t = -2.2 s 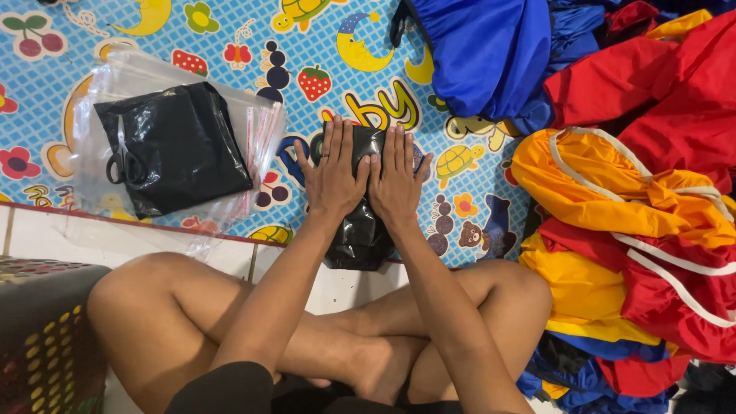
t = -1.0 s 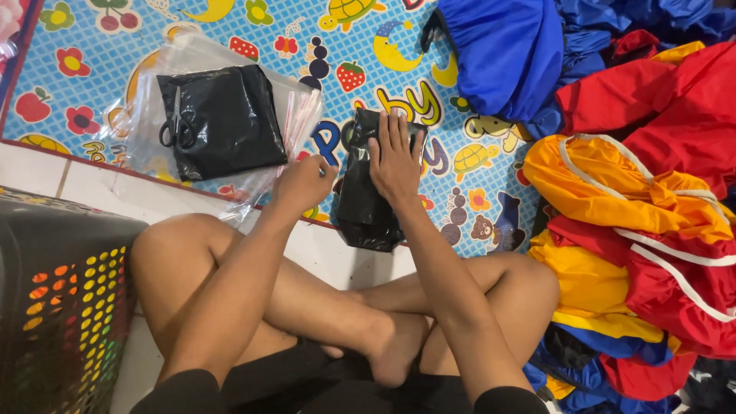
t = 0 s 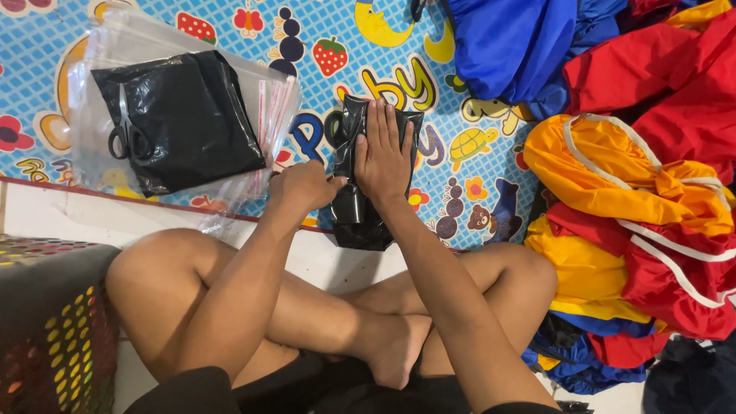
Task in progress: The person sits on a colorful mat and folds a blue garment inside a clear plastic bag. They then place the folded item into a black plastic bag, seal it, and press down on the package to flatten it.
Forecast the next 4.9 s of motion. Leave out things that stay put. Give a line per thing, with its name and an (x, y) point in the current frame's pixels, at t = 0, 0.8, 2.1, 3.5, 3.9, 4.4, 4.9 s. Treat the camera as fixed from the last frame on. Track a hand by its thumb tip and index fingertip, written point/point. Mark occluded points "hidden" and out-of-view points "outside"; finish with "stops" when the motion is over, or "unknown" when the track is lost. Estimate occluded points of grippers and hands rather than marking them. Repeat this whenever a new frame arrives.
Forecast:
left hand: (337, 176)/(319, 192) (340, 237)/(312, 254) (346, 112)/(336, 121) (319, 201)/(311, 212) (383, 136)/(372, 101) (361, 143)/(355, 102) (402, 150)/(400, 109)

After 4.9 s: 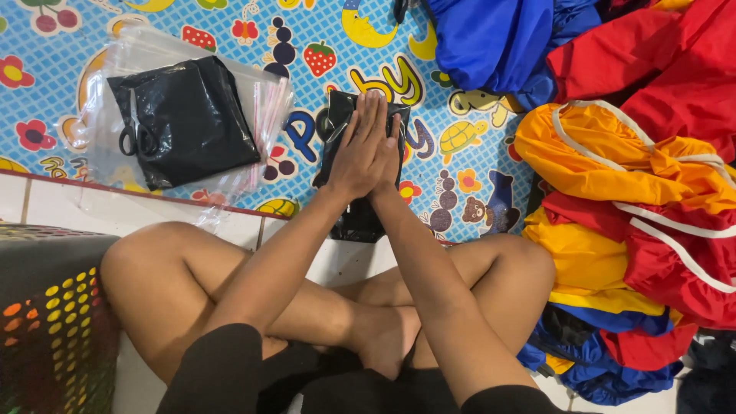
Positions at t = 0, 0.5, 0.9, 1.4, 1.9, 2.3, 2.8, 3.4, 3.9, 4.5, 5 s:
small black plastic package: (361, 167) (366, 169) (363, 164) (359, 163) (362, 161) (362, 161) (359, 162) (358, 164) (361, 155) (360, 139) (359, 128)
left hand: (389, 137)/(385, 98) (368, 133)/(368, 95) (379, 135)/(380, 102) (384, 140)/(378, 104) (393, 147)/(386, 105) (396, 151)/(387, 105) (375, 117)/(374, 89) (304, 190)/(327, 185) (309, 203)/(326, 198) (322, 151)/(322, 144) (326, 140)/(334, 140)
right hand: (354, 142)/(356, 111) (361, 135)/(365, 101) (426, 117)/(431, 93) (401, 124)/(402, 96) (399, 194)/(403, 204) (392, 207)/(391, 209) (387, 203)/(392, 219) (391, 185)/(383, 183) (389, 224)/(386, 218) (410, 158)/(408, 148) (380, 180)/(382, 176)

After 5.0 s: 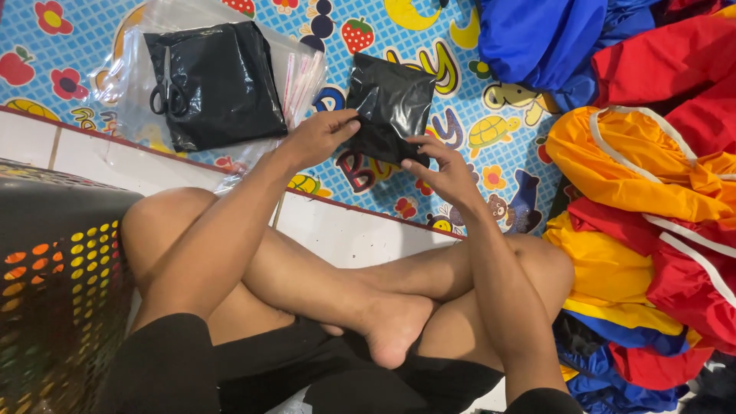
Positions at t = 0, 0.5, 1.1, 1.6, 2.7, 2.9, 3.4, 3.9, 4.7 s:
small black plastic package: (388, 110) (387, 134) (387, 126) (385, 135) (380, 133) (380, 133) (383, 136) (385, 149) (392, 151)
left hand: (353, 119)/(360, 121) (351, 117)/(363, 123) (363, 103)/(365, 114) (356, 93)/(355, 112) (348, 88)/(347, 109) (348, 89)/(348, 111) (360, 101)/(351, 118) (364, 114)/(355, 113) (381, 127)/(381, 108)
right hand: (403, 167)/(406, 163) (417, 145)/(411, 145) (423, 140)/(421, 143) (422, 147)/(419, 150) (416, 189)/(413, 180) (420, 169)/(417, 171) (430, 131)/(427, 132) (436, 127)/(435, 131) (433, 131)/(434, 135)

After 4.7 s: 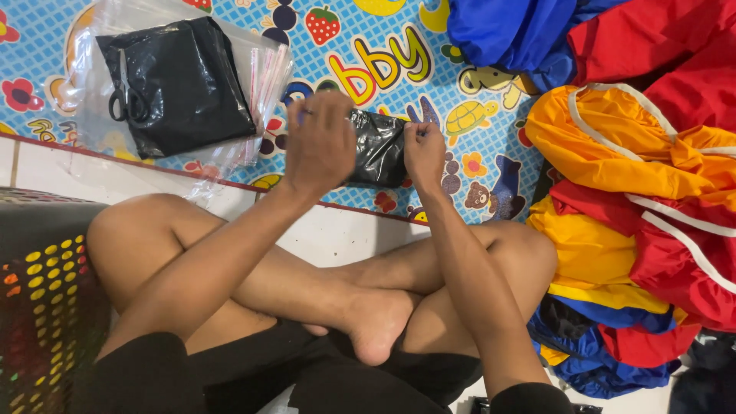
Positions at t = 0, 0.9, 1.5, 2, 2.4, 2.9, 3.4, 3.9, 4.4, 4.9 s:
left hand: (352, 126)/(351, 107) (389, 160)/(387, 120) (389, 156)/(387, 120) (390, 155)/(386, 120) (390, 154)/(388, 119) (381, 202)/(385, 120) (377, 208)/(384, 120) (380, 207)/(385, 120) (399, 182)/(386, 120) (307, 96)/(320, 99)
right hand: (410, 126)/(412, 130) (435, 123)/(425, 125) (413, 128)/(410, 128) (417, 121)/(410, 123) (424, 122)/(416, 130) (405, 181)/(402, 180) (402, 183)/(401, 183) (405, 176)/(405, 182) (418, 147)/(418, 143) (381, 140)/(397, 108)

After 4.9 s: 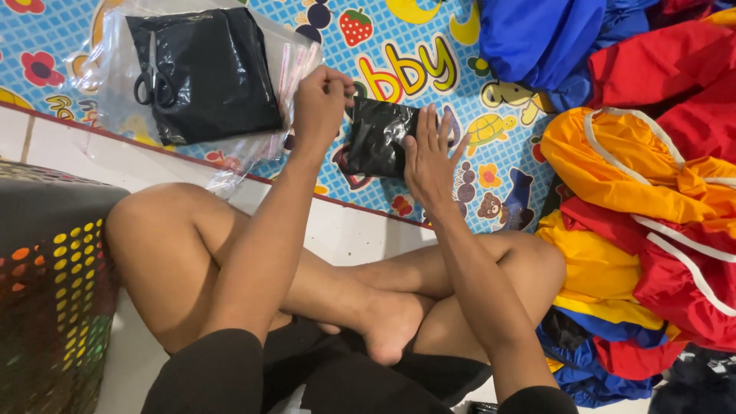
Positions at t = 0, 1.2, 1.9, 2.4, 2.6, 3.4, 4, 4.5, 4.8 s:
left hand: (341, 88)/(353, 93) (380, 109)/(380, 98) (381, 96)/(381, 84) (381, 122)/(378, 110) (375, 116)/(371, 112) (375, 105)/(371, 111) (422, 132)/(429, 116) (406, 134)/(418, 107) (409, 131)/(420, 100)
right hand: (408, 139)/(424, 109) (398, 117)/(395, 92) (417, 107)/(421, 107) (426, 125)/(428, 125) (436, 131)/(436, 130) (434, 120)/(437, 126) (436, 109)/(434, 122) stops

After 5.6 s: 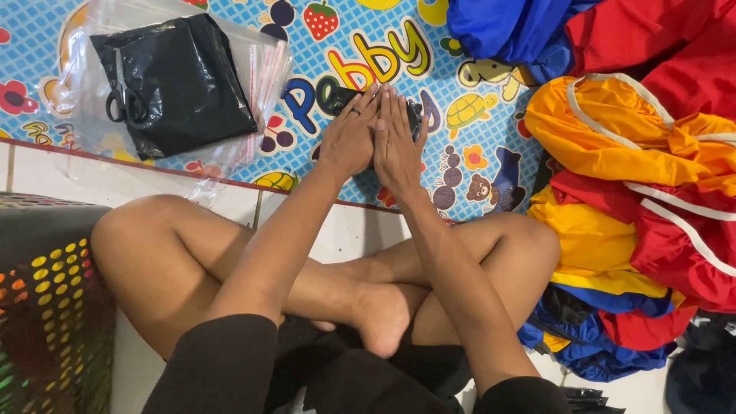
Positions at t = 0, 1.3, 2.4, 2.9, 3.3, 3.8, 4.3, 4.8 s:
small black plastic package: (376, 132) (370, 133) (369, 149) (370, 148) (368, 138) stops
left hand: (381, 131)/(391, 99) (377, 121)/(382, 89) (372, 134)/(377, 106) (372, 132)/(377, 104) (372, 124)/(378, 94) (372, 122)/(377, 88) (373, 122)/(378, 89) (381, 116)/(382, 91)
right hand: (380, 124)/(387, 93) (380, 127)/(395, 98) (383, 139)/(396, 113) (381, 140)/(394, 113) (379, 130)/(392, 103) stops

